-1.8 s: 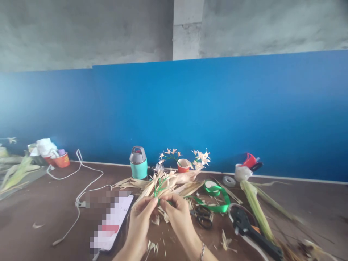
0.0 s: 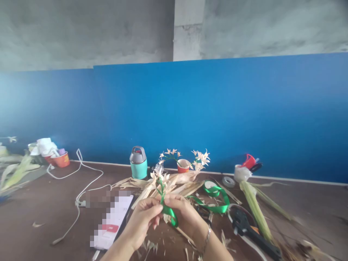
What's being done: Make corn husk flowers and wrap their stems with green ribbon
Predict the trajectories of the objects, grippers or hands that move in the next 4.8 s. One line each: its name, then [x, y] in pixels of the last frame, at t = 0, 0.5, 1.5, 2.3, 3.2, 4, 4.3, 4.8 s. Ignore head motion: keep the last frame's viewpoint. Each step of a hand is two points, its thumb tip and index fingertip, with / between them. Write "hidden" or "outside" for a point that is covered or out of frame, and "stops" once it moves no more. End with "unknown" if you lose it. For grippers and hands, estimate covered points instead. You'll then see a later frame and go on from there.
green ribbon strip: [170, 214] [171, 216] [166, 206] [173, 219] [168, 215] [168, 216] [170, 216] [171, 217]
left hand: [164, 205]/[160, 213] [165, 211]/[162, 219] [160, 201]/[158, 209] [162, 203]/[160, 212] [161, 200]/[159, 205] [161, 208]/[160, 216] [164, 207]/[159, 215] [164, 211]/[161, 218]
right hand: [164, 202]/[164, 207] [162, 202]/[168, 208] [165, 197]/[163, 203] [159, 198]/[164, 206] [160, 202]/[163, 207] [161, 199]/[163, 204] [162, 200]/[161, 205] [160, 203]/[166, 210]

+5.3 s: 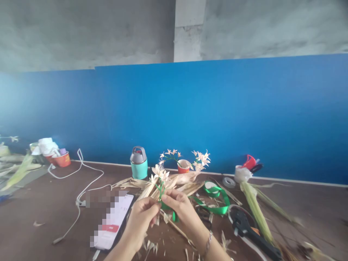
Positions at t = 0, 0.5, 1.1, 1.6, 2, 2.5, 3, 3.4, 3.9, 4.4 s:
corn husk flower sprig with green stem: [160, 188] [162, 190] [165, 190] [164, 189] [169, 192] [162, 190] [158, 188] [167, 193] [167, 190] [156, 186]
green ribbon strip: [170, 212] [170, 218] [172, 215] [170, 215] [172, 218] [161, 202] [167, 211] [172, 217] [173, 205] [166, 218]
left hand: [161, 204]/[159, 213] [159, 199]/[156, 208] [165, 209]/[161, 218] [165, 209]/[161, 218] [168, 214]/[161, 221] [162, 206]/[161, 218] [160, 201]/[160, 213] [167, 212]/[162, 220] [162, 207]/[160, 222] [156, 199]/[157, 212]
right hand: [161, 198]/[163, 203] [160, 205]/[163, 210] [162, 202]/[167, 209] [164, 201]/[163, 207] [163, 203]/[168, 211] [160, 201]/[165, 204] [162, 202]/[166, 208] [161, 205]/[166, 212] [160, 200]/[165, 206] [159, 207]/[167, 214]

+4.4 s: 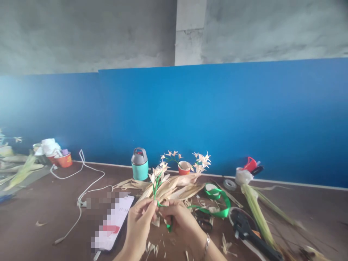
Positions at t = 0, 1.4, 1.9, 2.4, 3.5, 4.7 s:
corn husk flower sprig with green stem: [157, 187] [163, 191] [167, 191] [166, 190] [170, 191] [160, 194]
green ribbon strip: [167, 220] [162, 204] [167, 212] [165, 210] [165, 207] [165, 222]
left hand: [157, 200]/[157, 213] [157, 205]/[160, 210] [164, 206]/[163, 214] [163, 208]/[162, 210] [161, 205]/[159, 208] [163, 205]/[159, 211]
right hand: [160, 208]/[168, 216] [166, 201]/[163, 201] [163, 204]/[165, 207] [161, 199]/[166, 206] [162, 201]/[165, 206] [160, 217]/[162, 220]

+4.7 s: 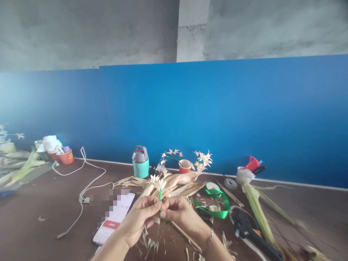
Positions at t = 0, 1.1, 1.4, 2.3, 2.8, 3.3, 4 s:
corn husk flower sprig with green stem: [160, 192] [161, 188] [160, 190] [161, 190] [165, 191] [159, 184] [173, 172]
green ribbon strip: [166, 220] [166, 219] [171, 222] [172, 230] [170, 226] [175, 213] [181, 208]
left hand: [163, 202]/[160, 209] [163, 198]/[162, 207] [163, 199]/[160, 210] [165, 204]/[161, 214] [165, 207]/[165, 217] [162, 197]/[159, 204] [178, 190]/[178, 191]
right hand: [161, 215]/[163, 217] [156, 213]/[163, 212] [159, 214]/[163, 216] [165, 222]/[168, 223] [166, 222]/[164, 222] [168, 202]/[168, 199] [181, 193]/[181, 198]

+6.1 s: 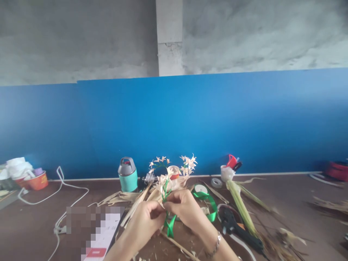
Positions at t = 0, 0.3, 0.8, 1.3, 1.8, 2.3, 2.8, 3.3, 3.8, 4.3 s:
green ribbon strip: [170, 225] [173, 225] [175, 228] [172, 235] [172, 220] [172, 218] [173, 225] [172, 220] [175, 224] [177, 229]
left hand: [166, 213]/[163, 224] [168, 217]/[165, 223] [170, 211]/[164, 218] [168, 221]/[164, 222] [164, 212]/[162, 225] [167, 213]/[165, 225] [167, 220]/[162, 227] [168, 212]/[163, 223] [168, 215]/[162, 221] [170, 223]/[165, 226]
right hand: [166, 206]/[168, 211] [167, 207]/[169, 212] [165, 204]/[162, 210] [168, 211]/[169, 218] [160, 204]/[168, 212] [161, 208]/[173, 216] [162, 211]/[173, 217] [165, 207]/[169, 212] [163, 207]/[164, 213] [169, 214]/[167, 219]

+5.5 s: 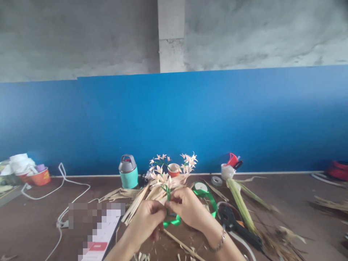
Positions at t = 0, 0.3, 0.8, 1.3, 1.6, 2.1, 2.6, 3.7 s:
green ribbon strip: [173, 222] [174, 224] [175, 227] [174, 231] [173, 231] [173, 230] [173, 230] [173, 217]
right hand: [171, 205]/[178, 210] [174, 210]/[182, 212] [167, 206]/[173, 212] [167, 207]/[173, 212] [168, 207]/[174, 211] [165, 206]/[172, 209] [166, 207]/[164, 211] [170, 208]/[178, 214]

